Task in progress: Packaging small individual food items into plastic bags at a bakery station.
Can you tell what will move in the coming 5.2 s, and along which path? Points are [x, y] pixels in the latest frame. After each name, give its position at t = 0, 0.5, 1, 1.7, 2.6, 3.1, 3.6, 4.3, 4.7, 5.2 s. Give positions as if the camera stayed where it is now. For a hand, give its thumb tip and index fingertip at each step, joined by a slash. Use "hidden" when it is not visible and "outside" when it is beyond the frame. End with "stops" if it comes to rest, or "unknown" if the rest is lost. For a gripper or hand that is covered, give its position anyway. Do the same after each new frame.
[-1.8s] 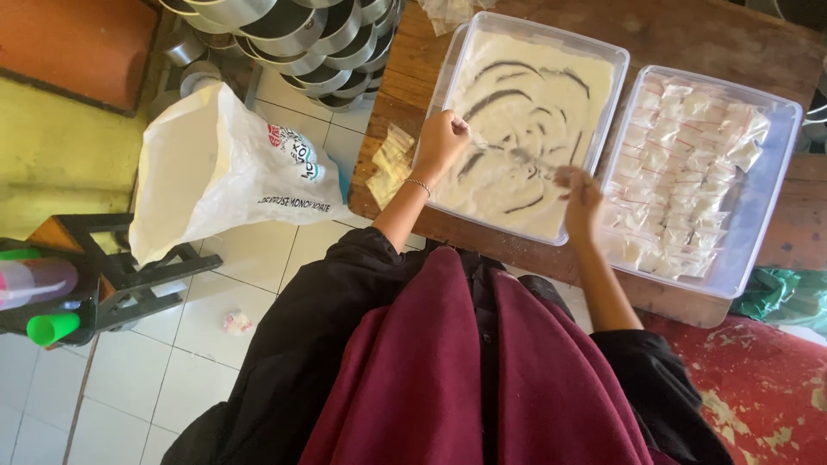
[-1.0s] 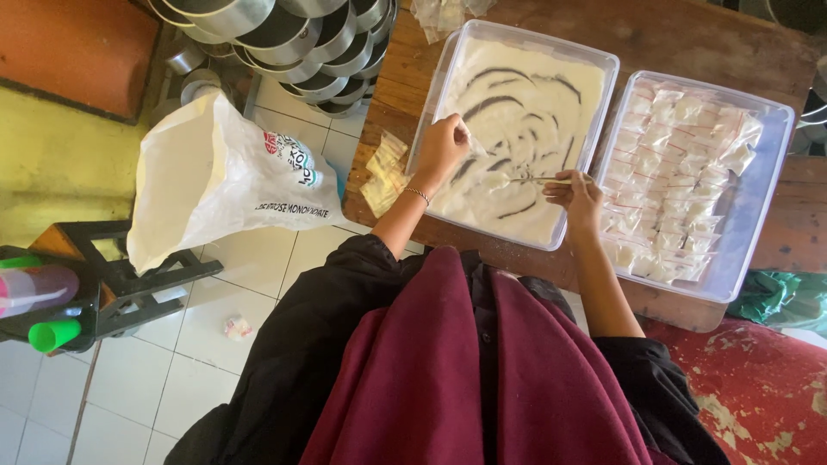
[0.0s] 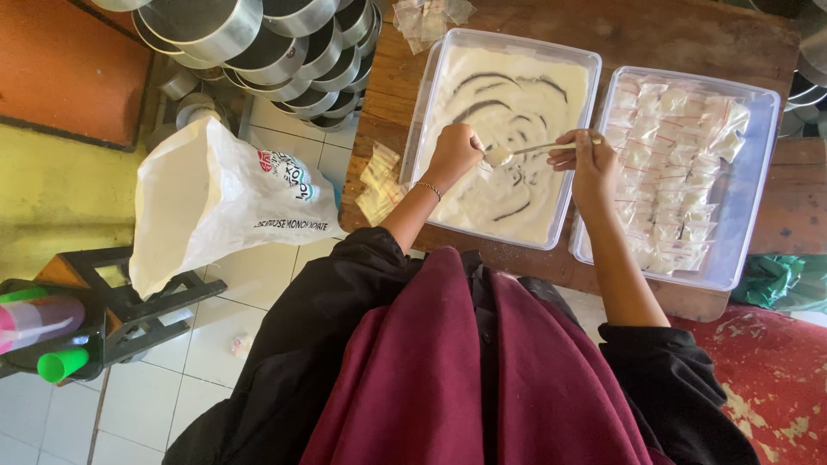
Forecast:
metal spoon: [527, 150] [520, 145] [488, 154] [514, 198] [507, 213] stops
small clear zip bag: [483, 165] [481, 166] [477, 157] [479, 151] [490, 172] [491, 177] [495, 182] [499, 188] [510, 185] [530, 177]
left hand: [478, 151]/[477, 152] [475, 153]/[476, 153] [483, 151]/[478, 153] [474, 138]/[467, 143] [490, 160]/[489, 157] [487, 165]/[487, 166] [493, 174]/[493, 176] [497, 179]/[503, 179] [510, 178]/[514, 179] [522, 169]/[524, 171]
right hand: [585, 132]/[565, 141] [565, 124]/[548, 135] [497, 164]/[494, 160] [504, 240]/[507, 225] [503, 164]/[503, 163] [505, 171]/[505, 169] [512, 181]/[509, 178] [515, 182]/[509, 180] [522, 181]/[517, 181] [550, 175]/[541, 171]

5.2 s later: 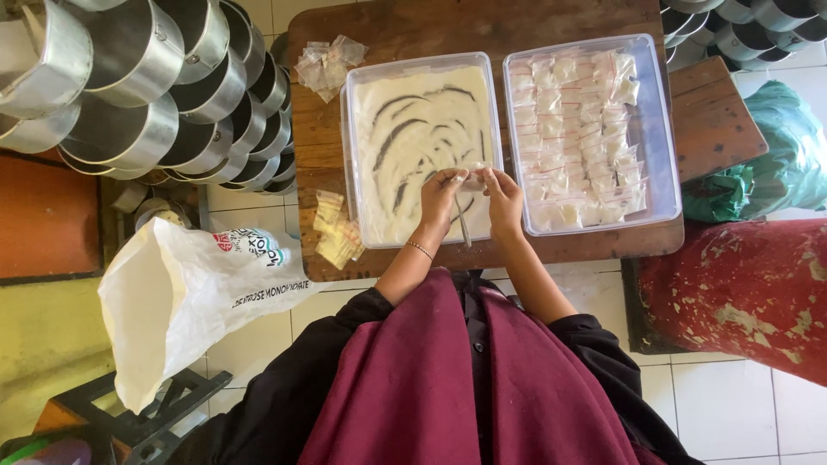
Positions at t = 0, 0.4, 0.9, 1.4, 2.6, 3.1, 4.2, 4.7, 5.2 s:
small clear zip bag: [472, 178] [498, 154] [559, 104] [567, 85] hidden hidden hidden hidden hidden
small clear zip bag: hidden hidden hidden hidden hidden [332, 221] [328, 222] [316, 218] [332, 192]
left hand: [463, 173]/[466, 173] [490, 143]/[494, 144] [551, 89]/[545, 85] [565, 85]/[554, 65] [381, 151]/[371, 136] [316, 234]/[310, 224] [327, 236]/[325, 225] [316, 217]/[311, 211] [334, 186]/[338, 183]
right hand: [488, 171]/[479, 170] [506, 154]/[501, 153] [573, 108]/[571, 107] [574, 96]/[575, 94] [405, 136]/[396, 136] [334, 205]/[329, 205] [327, 198]/[319, 197] [319, 205]/[310, 199] [333, 187]/[331, 168]

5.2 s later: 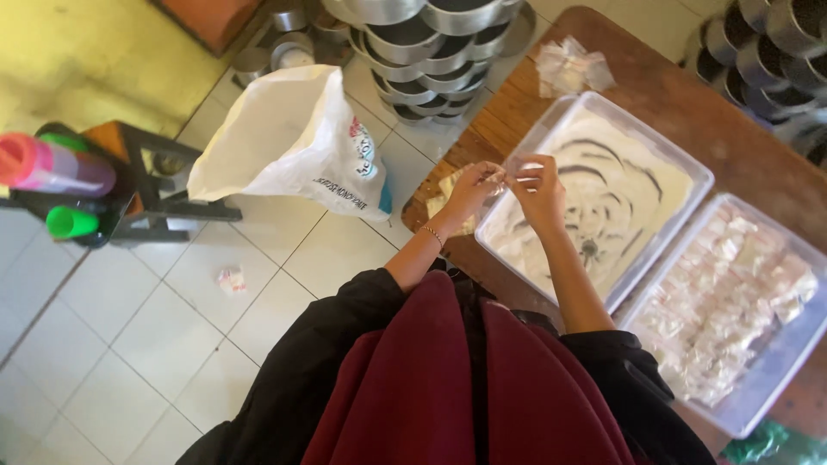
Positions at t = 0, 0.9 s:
small clear zip bag: [499, 180] [589, 232]
left hand: [500, 175]/[504, 175] [596, 229]/[590, 222]
right hand: [511, 180]/[525, 164] [597, 232]/[601, 231]

